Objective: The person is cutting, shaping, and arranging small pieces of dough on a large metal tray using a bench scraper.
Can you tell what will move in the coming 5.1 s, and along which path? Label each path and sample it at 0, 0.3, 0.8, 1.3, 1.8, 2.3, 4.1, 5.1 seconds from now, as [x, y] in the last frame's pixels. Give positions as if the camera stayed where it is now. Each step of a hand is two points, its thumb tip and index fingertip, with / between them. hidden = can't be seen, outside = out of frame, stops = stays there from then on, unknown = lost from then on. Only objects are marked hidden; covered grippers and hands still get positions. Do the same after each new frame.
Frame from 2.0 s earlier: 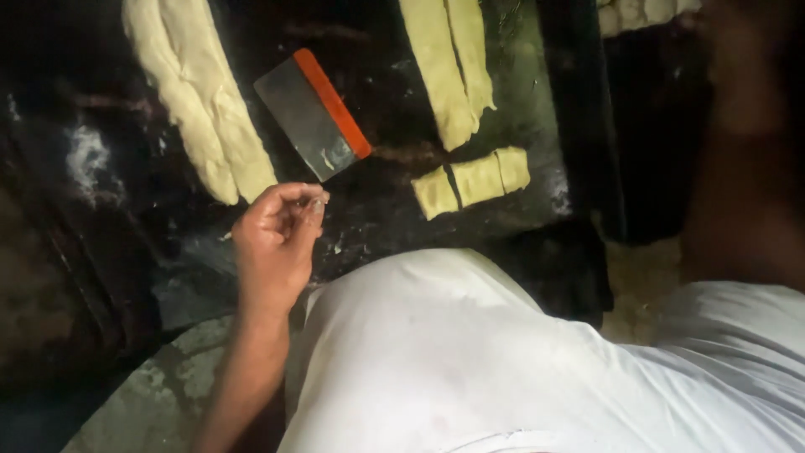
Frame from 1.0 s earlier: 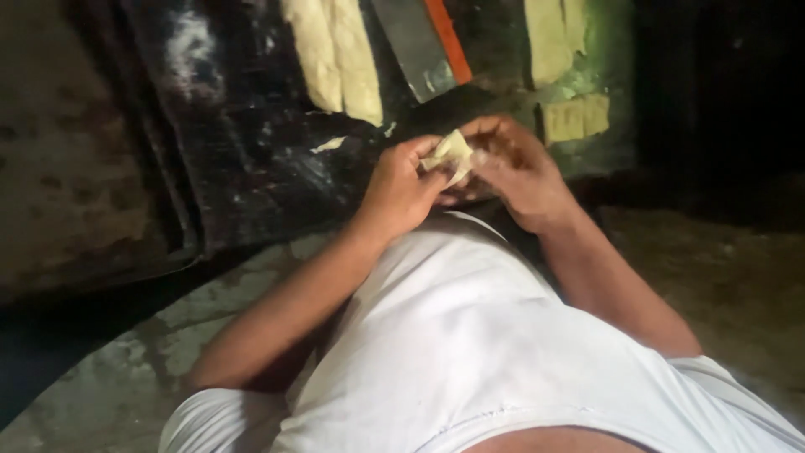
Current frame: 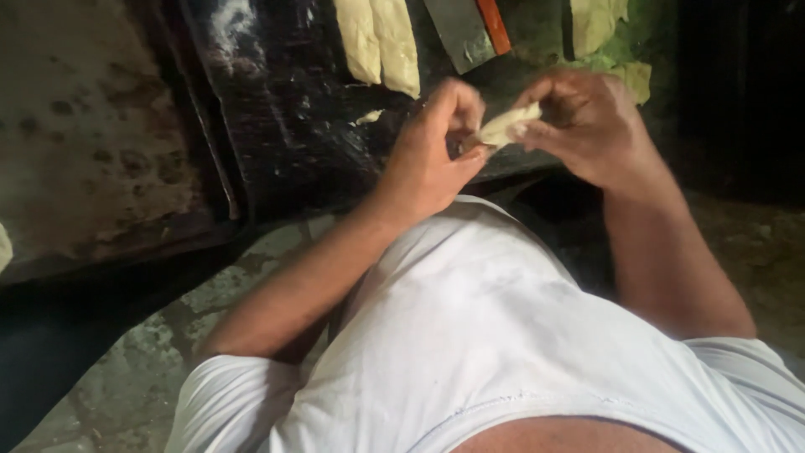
small cut dough piece: [507, 126] [490, 105] [466, 92] [440, 96] [452, 96] [446, 108] hidden hidden
left hand: [494, 145]/[483, 120] [495, 127]/[507, 100] [476, 105]/[473, 78] [452, 107]/[447, 84] [463, 110]/[462, 88] [452, 115]/[455, 86] [441, 82]/[442, 63] [428, 93]/[429, 89]
right hand: [512, 122]/[516, 109] [488, 169]/[504, 112] [608, 63]/[605, 42] [596, 43]/[588, 35] [491, 126]/[482, 96] [471, 158]/[472, 147] outside unknown

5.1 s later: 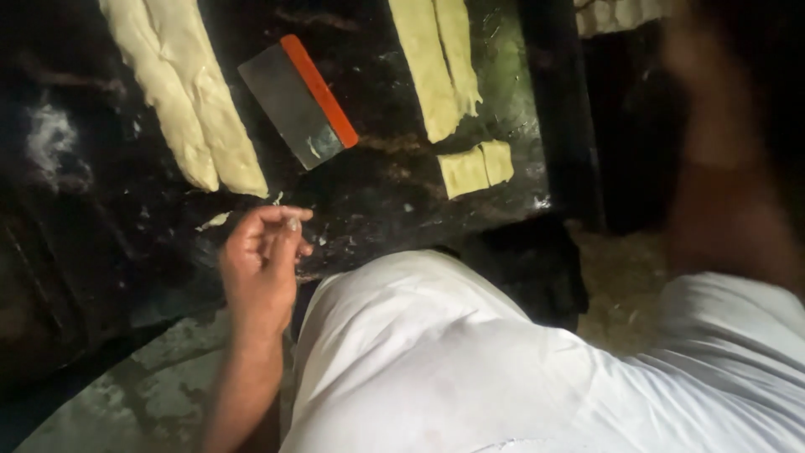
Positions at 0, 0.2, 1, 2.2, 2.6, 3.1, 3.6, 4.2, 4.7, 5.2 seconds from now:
small cut dough piece: [463, 172] [463, 172] [403, 231] [370, 233] [358, 223] [353, 224] [319, 192] [371, 204] [507, 153] hidden
tiny dough scrap: hidden hidden hidden [367, 387] [345, 218] [306, 242] stops
left hand: [293, 221]/[295, 215] [289, 212]/[290, 210] [397, 243]/[394, 208] [347, 251]/[329, 257] [331, 246]/[310, 252] [344, 239]/[357, 226] [307, 205]/[307, 185] [362, 220]/[356, 197] [405, 223]/[402, 171] [371, 200]/[378, 186]

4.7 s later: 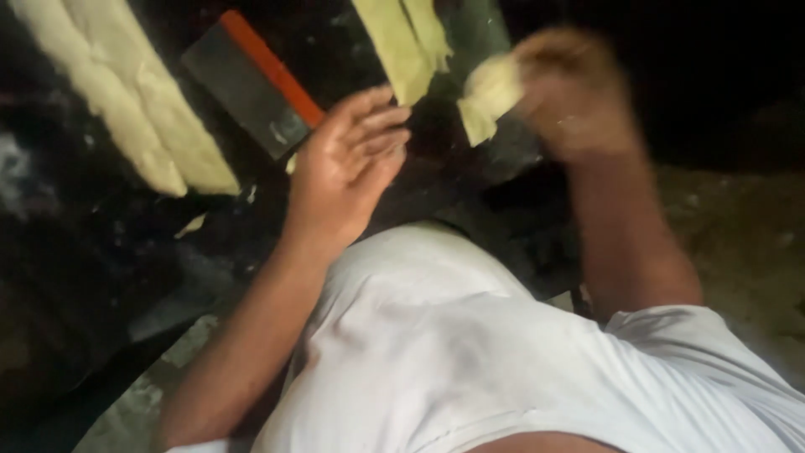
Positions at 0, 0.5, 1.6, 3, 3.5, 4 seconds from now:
smallest cut dough piece: [477, 123] [477, 123] [477, 123] [292, 176] [281, 188] [294, 190]
tiny dough scrap: [292, 164] [292, 164] [292, 164] [292, 164] [292, 164] [380, 136]
ragged bit of dough: hidden hidden hidden hidden [440, 149] [423, 110]
left hand: [397, 153]/[387, 100] [360, 138]/[365, 121] [365, 137]/[367, 130] [313, 183]/[306, 154] [314, 183]/[308, 158] [321, 176]/[323, 161]
right hand: [519, 96]/[516, 74] outside unknown

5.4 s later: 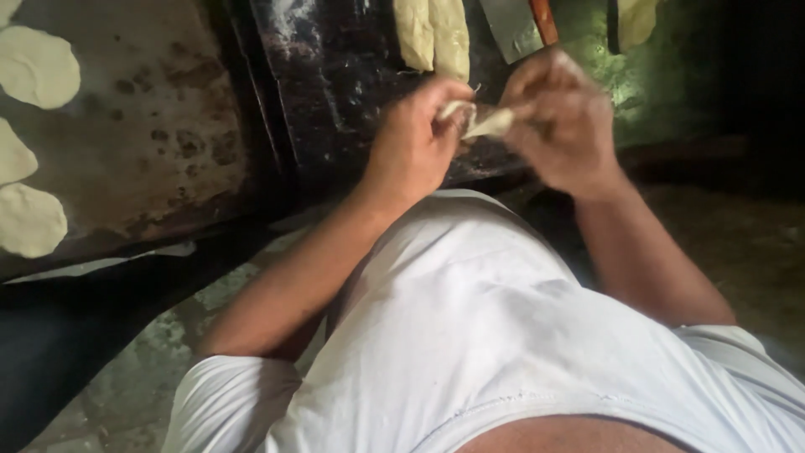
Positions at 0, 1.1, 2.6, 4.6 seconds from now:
smallest cut dough piece: [468, 120] [480, 98] hidden hidden
left hand: [469, 111]/[471, 98] [485, 106]/[488, 86] [519, 79]/[520, 52] [471, 114]/[468, 97]
right hand: [484, 127]/[490, 119] [500, 130]/[502, 118] outside unknown

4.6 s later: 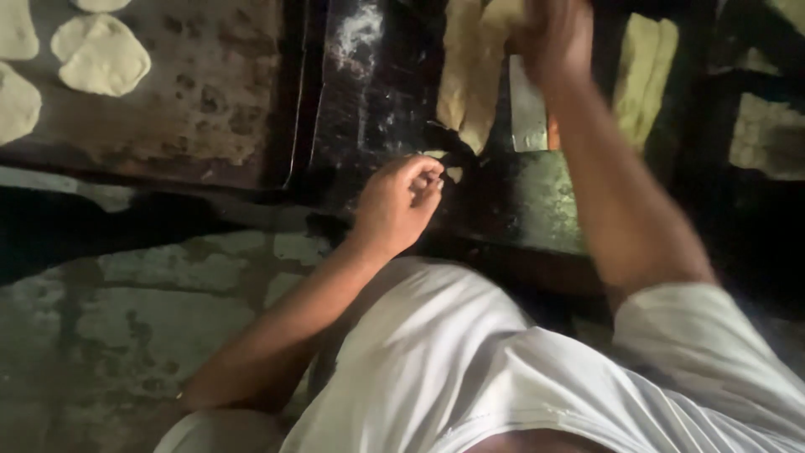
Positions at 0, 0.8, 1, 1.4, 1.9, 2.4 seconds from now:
long thick dough strip: hidden [562, 212] [551, 203] [547, 197] [526, 200] [542, 197]
left hand: [436, 180]/[436, 164] [499, 204]/[489, 201] [505, 196]/[495, 198] [495, 192]/[489, 199] [461, 185]/[458, 193] [469, 187]/[462, 183]

